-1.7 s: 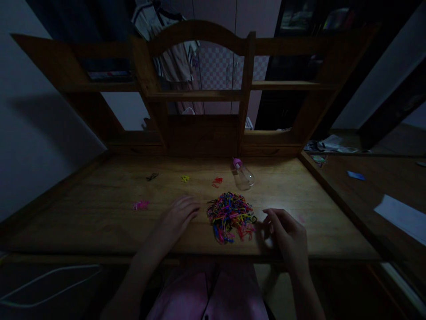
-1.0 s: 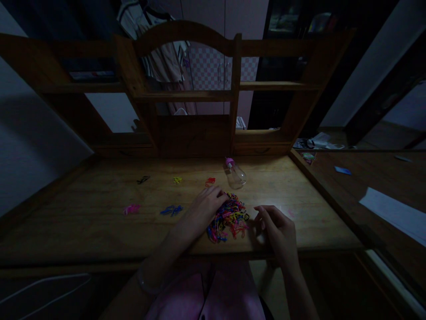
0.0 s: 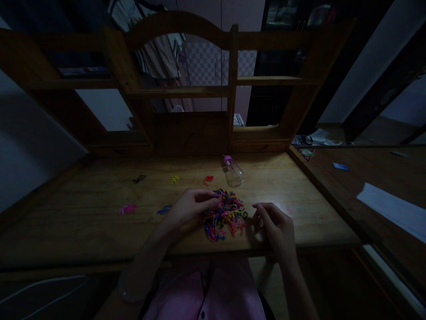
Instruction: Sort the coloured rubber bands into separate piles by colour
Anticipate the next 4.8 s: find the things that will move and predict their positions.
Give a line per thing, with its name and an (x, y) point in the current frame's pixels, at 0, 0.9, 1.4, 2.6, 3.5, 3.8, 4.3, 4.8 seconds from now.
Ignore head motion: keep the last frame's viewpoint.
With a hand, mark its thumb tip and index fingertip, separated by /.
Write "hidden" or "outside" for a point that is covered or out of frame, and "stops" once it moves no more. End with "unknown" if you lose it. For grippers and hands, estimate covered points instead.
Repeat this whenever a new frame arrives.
blue rubber band: (219, 199) (209, 204) (167, 211) hidden hidden hidden hidden hidden
red rubber band: hidden hidden (234, 230) (243, 231) hidden hidden hidden hidden
left hand: (221, 201)/(222, 201) (208, 204)/(209, 204) (164, 211)/(166, 211) (173, 218)/(175, 212) (177, 215)/(180, 211) (177, 215)/(180, 212) (169, 214)/(173, 212) (166, 213)/(171, 212)
right hand: (259, 207)/(254, 208) (241, 219)/(238, 220) (234, 238)/(242, 229) (250, 234)/(248, 235) (247, 244)/(239, 241) (246, 239)/(238, 235) (255, 217)/(252, 217) (159, 177)/(159, 178)

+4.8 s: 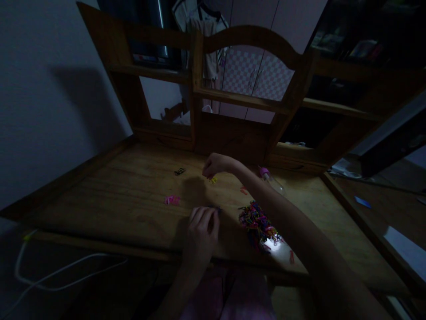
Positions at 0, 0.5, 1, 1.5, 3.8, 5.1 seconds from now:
black rubber band: (205, 175) (184, 172) hidden hidden hidden hidden
left hand: (216, 214)/(220, 215) (215, 217)/(220, 215) (218, 215)/(222, 213) (216, 213)/(219, 207) (286, 255)/(288, 255) (250, 237)/(252, 238)
right hand: (206, 176)/(205, 177) (180, 169)/(186, 170) (239, 184)/(240, 183) (248, 187)/(246, 177) (374, 239)/(368, 252) (311, 220)/(306, 230)

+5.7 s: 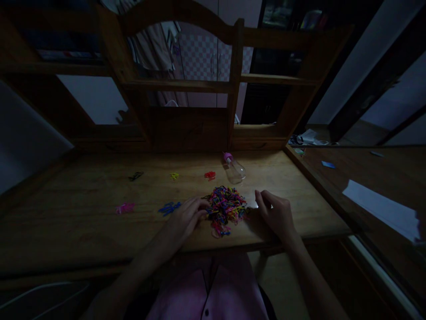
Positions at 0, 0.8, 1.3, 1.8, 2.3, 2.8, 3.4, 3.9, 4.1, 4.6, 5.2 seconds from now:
blue rubber band: (208, 210) (163, 209) hidden hidden hidden hidden hidden hidden hidden hidden hidden
blue rubber band: hidden hidden hidden hidden hidden (219, 197) (172, 204) hidden hidden hidden hidden
left hand: (205, 210)/(211, 210) (161, 213)/(164, 205) (211, 200)/(217, 198) (219, 196)/(223, 193) (218, 196)/(221, 193) (219, 198)/(220, 196) (170, 206)/(174, 206) (220, 212)/(227, 207) (224, 212)/(232, 205) (225, 205)/(228, 205) (223, 198)/(221, 200)
right hand: (257, 196)/(264, 207) (257, 198)/(264, 209) (260, 197)/(266, 208) (265, 195)/(265, 203) (268, 194)/(266, 202) (268, 193)/(267, 201) (267, 193)/(267, 202) (263, 195)/(267, 206) (263, 195)/(267, 206) (263, 195)/(268, 207) (257, 195)/(254, 197)

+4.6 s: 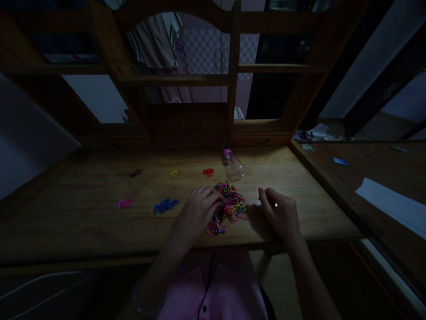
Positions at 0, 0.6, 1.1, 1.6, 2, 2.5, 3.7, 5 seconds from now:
small tangle of coloured rubber bands: hidden (217, 195) (218, 196) (218, 202) (221, 200) (223, 201) (230, 194) hidden
left hand: (221, 203)/(224, 203) (217, 195)/(216, 198) (215, 197)/(215, 199) (218, 201)/(218, 200) (222, 207)/(218, 200) (221, 204)/(220, 199) (209, 205)/(206, 203) (208, 215)/(208, 214)
right hand: (261, 193)/(266, 205) (253, 193)/(250, 195) (232, 200)/(227, 196) (222, 202)/(216, 197) (226, 199)/(223, 195) (227, 202)/(225, 198) (228, 195)/(230, 189) (214, 211)/(212, 200)

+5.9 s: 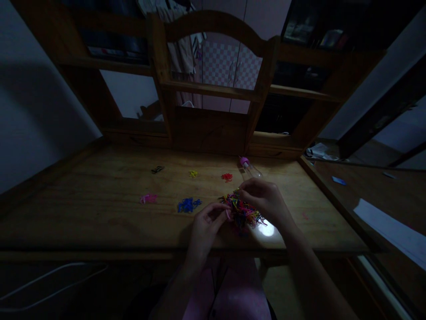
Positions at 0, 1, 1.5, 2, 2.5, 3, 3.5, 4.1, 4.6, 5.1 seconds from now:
pink rubber band: (228, 212) (179, 199) (142, 198) hidden hidden hidden hidden hidden hidden hidden
left hand: (230, 211)/(229, 209) (179, 201)/(181, 198) (137, 196)/(140, 189) (181, 188)/(192, 187) (216, 184)/(218, 183) (241, 206)/(244, 202) (237, 200)/(236, 201) (236, 194)/(236, 195) stops
right hand: (239, 192)/(237, 191) (255, 173)/(250, 171) (262, 174)/(258, 171) (261, 179)/(257, 179) stops

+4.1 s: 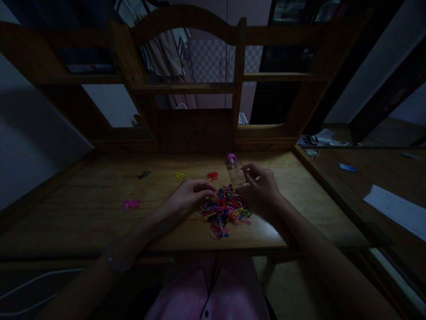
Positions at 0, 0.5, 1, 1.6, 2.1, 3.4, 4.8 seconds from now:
yellow rubber band: hidden hidden (217, 192) (193, 179) (179, 172) hidden hidden
left hand: (215, 193)/(218, 193) (214, 196)/(220, 198) (215, 194)/(217, 196) (195, 181)/(194, 177) (180, 170)/(181, 169) (241, 210)/(247, 214) (231, 190)/(228, 190)
right hand: (245, 173)/(242, 172) (245, 172)/(242, 172) (245, 172)/(242, 172) (245, 172)/(242, 171) (245, 174)/(242, 173) (253, 168)/(249, 167) (238, 186)/(237, 191)

